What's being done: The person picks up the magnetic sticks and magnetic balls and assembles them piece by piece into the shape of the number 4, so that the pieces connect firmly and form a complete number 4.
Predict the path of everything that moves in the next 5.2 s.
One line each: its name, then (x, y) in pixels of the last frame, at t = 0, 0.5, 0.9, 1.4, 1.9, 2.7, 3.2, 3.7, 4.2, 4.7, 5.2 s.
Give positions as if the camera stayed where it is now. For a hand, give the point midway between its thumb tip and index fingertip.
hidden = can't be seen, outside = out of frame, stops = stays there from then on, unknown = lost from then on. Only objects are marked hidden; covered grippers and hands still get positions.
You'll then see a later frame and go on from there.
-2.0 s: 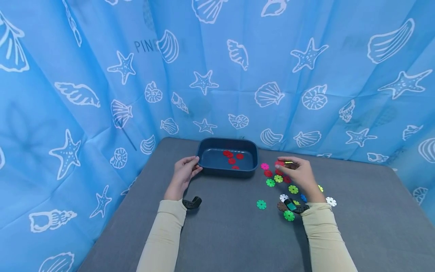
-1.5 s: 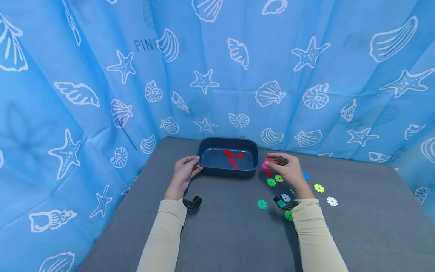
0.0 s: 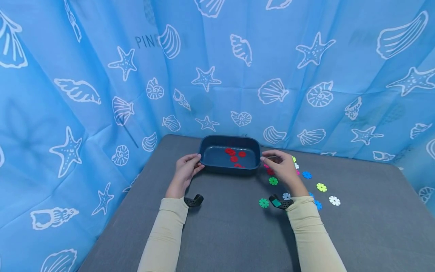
right hand: (266, 155) (281, 157) (288, 161) (294, 168) (292, 172) (292, 176) stops

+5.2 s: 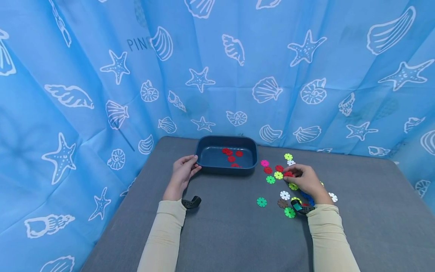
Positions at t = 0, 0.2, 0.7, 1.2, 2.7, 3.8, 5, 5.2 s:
red flower-shaped disc: (288, 175) (288, 174) (288, 172) (286, 171) (276, 166) (263, 158) (246, 193) (246, 193)
right hand: (288, 175) (288, 175) (288, 173) (288, 171) (277, 164) (265, 156) (260, 159) (261, 165)

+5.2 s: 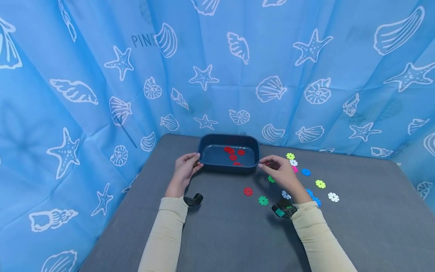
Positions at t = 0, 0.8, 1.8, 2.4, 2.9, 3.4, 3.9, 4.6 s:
red flower-shaped disc: (248, 191) (248, 191) (248, 193) (245, 194) (248, 170) (250, 158) (247, 155) (247, 155)
right hand: (264, 164) (253, 189) (251, 192) (248, 193) (252, 168) (254, 156) (258, 154) (282, 155)

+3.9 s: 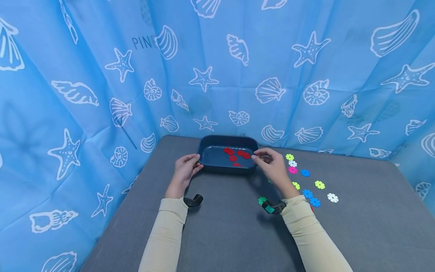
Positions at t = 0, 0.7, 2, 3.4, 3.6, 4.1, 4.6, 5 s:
right hand: (258, 155) (281, 156) (283, 167) (281, 171) (281, 171) (281, 170) (283, 167) (282, 162)

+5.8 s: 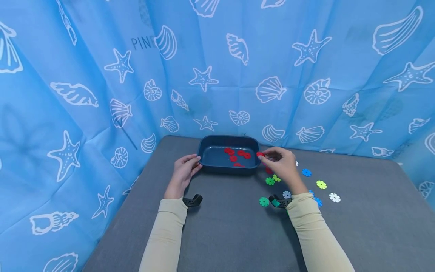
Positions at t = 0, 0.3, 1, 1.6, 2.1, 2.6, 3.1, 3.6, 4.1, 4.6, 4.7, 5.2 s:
red flower-shaped disc: (260, 154) (252, 160) hidden hidden hidden hidden hidden hidden hidden hidden hidden hidden
right hand: (266, 155) (261, 155) (273, 155) (277, 160) (276, 164) (274, 169) (272, 171) stops

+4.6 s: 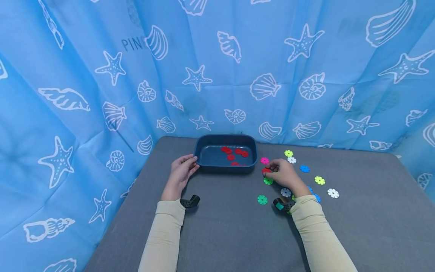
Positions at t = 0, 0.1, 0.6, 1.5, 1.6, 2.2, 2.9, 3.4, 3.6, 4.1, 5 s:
red flower-shaped disc: (266, 171) (266, 171) (268, 171) (267, 170) (267, 170) (268, 163) (258, 157) (242, 166) stops
right hand: (269, 171) (269, 171) (269, 171) (269, 171) (270, 171) (272, 162) (263, 153) (259, 152) (260, 152) (272, 155) (305, 176)

